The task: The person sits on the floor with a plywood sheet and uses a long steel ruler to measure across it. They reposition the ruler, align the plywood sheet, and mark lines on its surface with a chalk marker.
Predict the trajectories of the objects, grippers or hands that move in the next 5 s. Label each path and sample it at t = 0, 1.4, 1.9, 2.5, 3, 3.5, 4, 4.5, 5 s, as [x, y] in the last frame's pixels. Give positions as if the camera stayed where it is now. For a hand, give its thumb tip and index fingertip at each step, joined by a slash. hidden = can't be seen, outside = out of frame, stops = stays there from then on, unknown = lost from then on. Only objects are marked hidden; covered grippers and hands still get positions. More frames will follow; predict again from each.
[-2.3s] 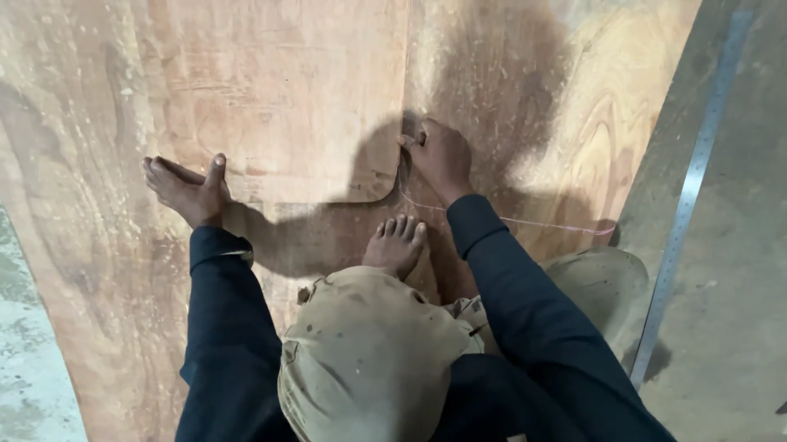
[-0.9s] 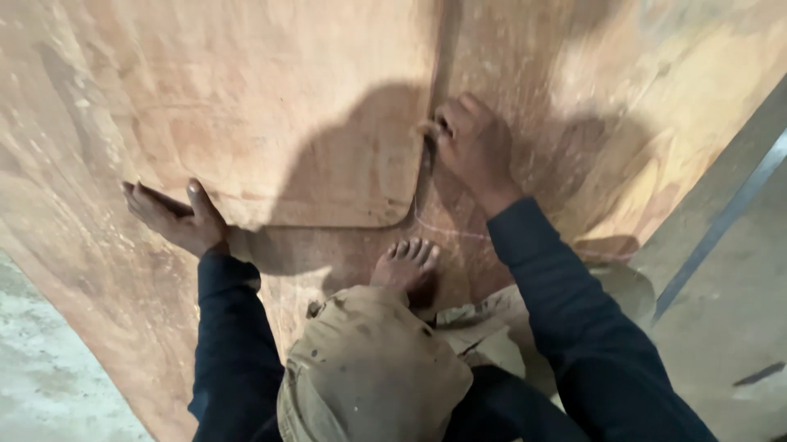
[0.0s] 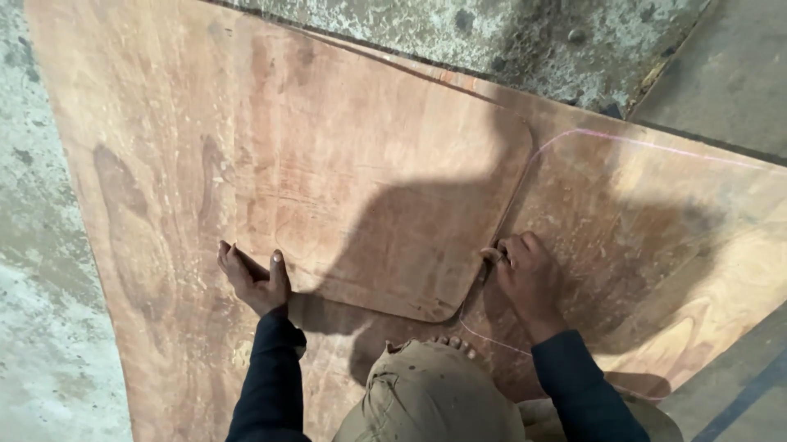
small plywood panel with rounded corners: [366, 174] [378, 177] [373, 208] [375, 206] [378, 205] [376, 201] [375, 195] [377, 184] [380, 184]

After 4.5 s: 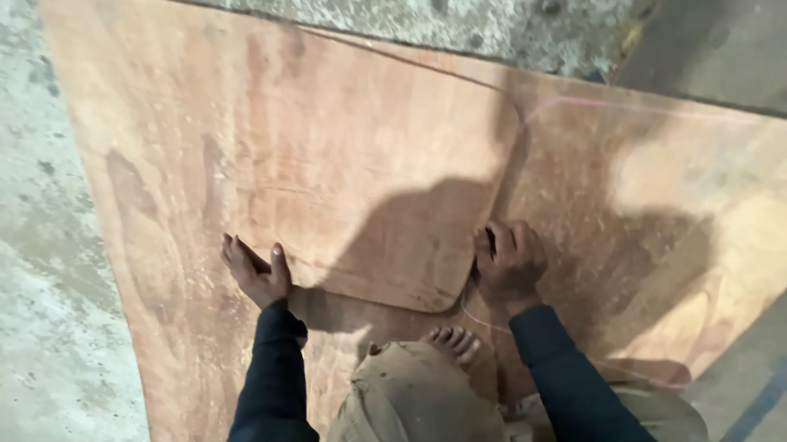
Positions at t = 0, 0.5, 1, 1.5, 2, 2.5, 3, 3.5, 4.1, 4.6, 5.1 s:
small plywood panel with rounded corners: [363, 166] [367, 166] [366, 164] [371, 194] [369, 204] [375, 168] [348, 138] [349, 145] [347, 145] [354, 147] [364, 152]
pink and blue chalk: hidden hidden hidden hidden hidden [509, 167] [311, 16] [282, 14] [262, 8] [412, 55] [503, 83]
left hand: [277, 246]/[234, 237] [277, 247]/[236, 236] [279, 247]/[240, 233] [277, 243]/[238, 232] [283, 235]/[231, 228] [369, 122]/[299, 104] [373, 124]/[301, 107] [378, 128]/[303, 106] [376, 128]/[304, 108] [375, 124]/[301, 107] [372, 120]/[300, 104]
right hand: [478, 226]/[489, 224] [477, 224]/[491, 221] [479, 222]/[490, 218] [503, 226]/[504, 220] [491, 227]/[507, 222] [503, 172]/[510, 147] [317, 18]/[313, 6] [289, 17]/[281, 8] [266, 12]/[257, 1] [416, 60]/[416, 51] [507, 93]/[508, 86]

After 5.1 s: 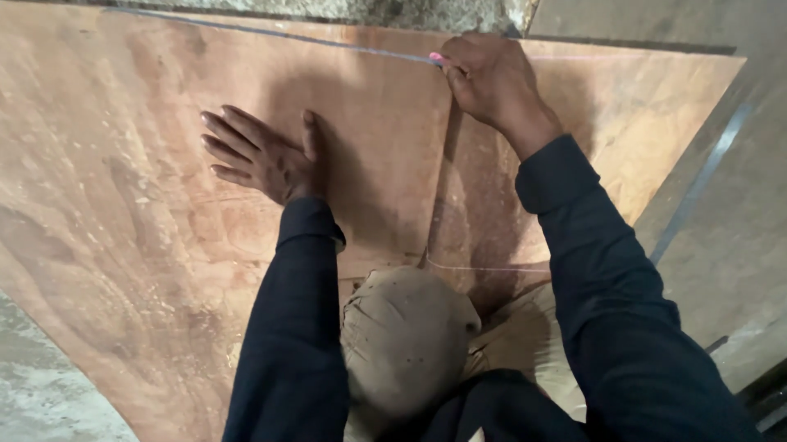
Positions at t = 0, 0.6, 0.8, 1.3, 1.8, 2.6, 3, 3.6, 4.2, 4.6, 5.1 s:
small plywood panel with rounded corners: [307, 147] [320, 158] [307, 170] [314, 184] [267, 159] [252, 156] [254, 168] [275, 214] [273, 215] [274, 212] [271, 219]
pink and blue chalk: [437, 59] [479, 155] [455, 190] [253, 218] [185, 155] [76, 56] [150, 40] [260, 246] [112, 197] [143, 175] [168, 296]
left hand: [307, 112]/[221, 110] [305, 112]/[223, 112] [301, 112]/[218, 114] [262, 183]/[194, 186] [265, 183]/[198, 178] [260, 183]/[194, 179] [257, 185]/[187, 181] [267, 270]/[250, 251] [109, 200]/[99, 192] [146, 182]/[132, 174] [170, 300]/[162, 295]
right hand: [442, 69]/[442, 62] [476, 159]/[481, 155] [456, 194]/[462, 189] [260, 211]/[249, 206] [109, 197]/[100, 205] [72, 30]/[69, 38] [154, 46]/[152, 35] [279, 248]/[275, 234] [315, 281]/[267, 244] stops

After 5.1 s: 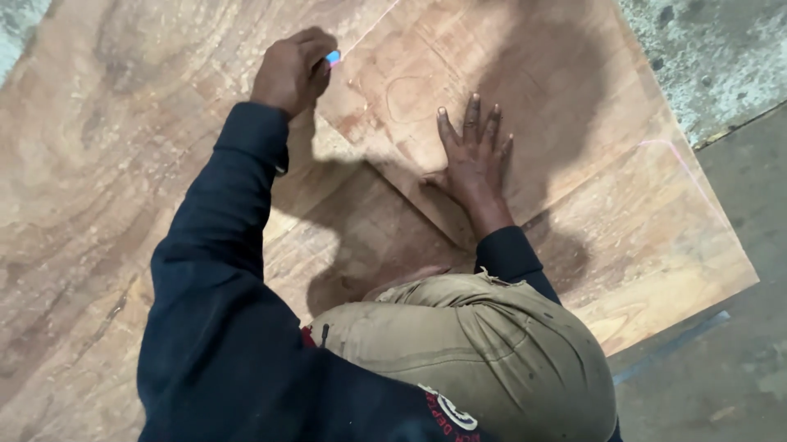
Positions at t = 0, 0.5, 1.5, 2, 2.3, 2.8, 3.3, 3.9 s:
small plywood panel with rounded corners: [480, 92] [480, 101] [476, 120] [474, 133] [493, 127] [477, 131] [479, 148] [456, 151]
pink and blue chalk: [333, 58] [305, 93] [357, 177] [374, 206] [351, 178] [348, 149] [375, 174] [428, 227]
left hand: [327, 64]/[334, 50] [304, 102]/[306, 90] [347, 175]/[348, 175] [374, 187]/[373, 176] [393, 134]/[390, 102] [381, 134]/[392, 97] [384, 138]/[393, 102] [385, 138]/[389, 101]
right hand: [421, 184]/[441, 110] [421, 185]/[443, 110] [402, 185]/[421, 133] [381, 208]/[379, 203] [356, 189]/[355, 187] [342, 150]/[338, 158] [384, 179]/[375, 181] [438, 229]/[427, 228]

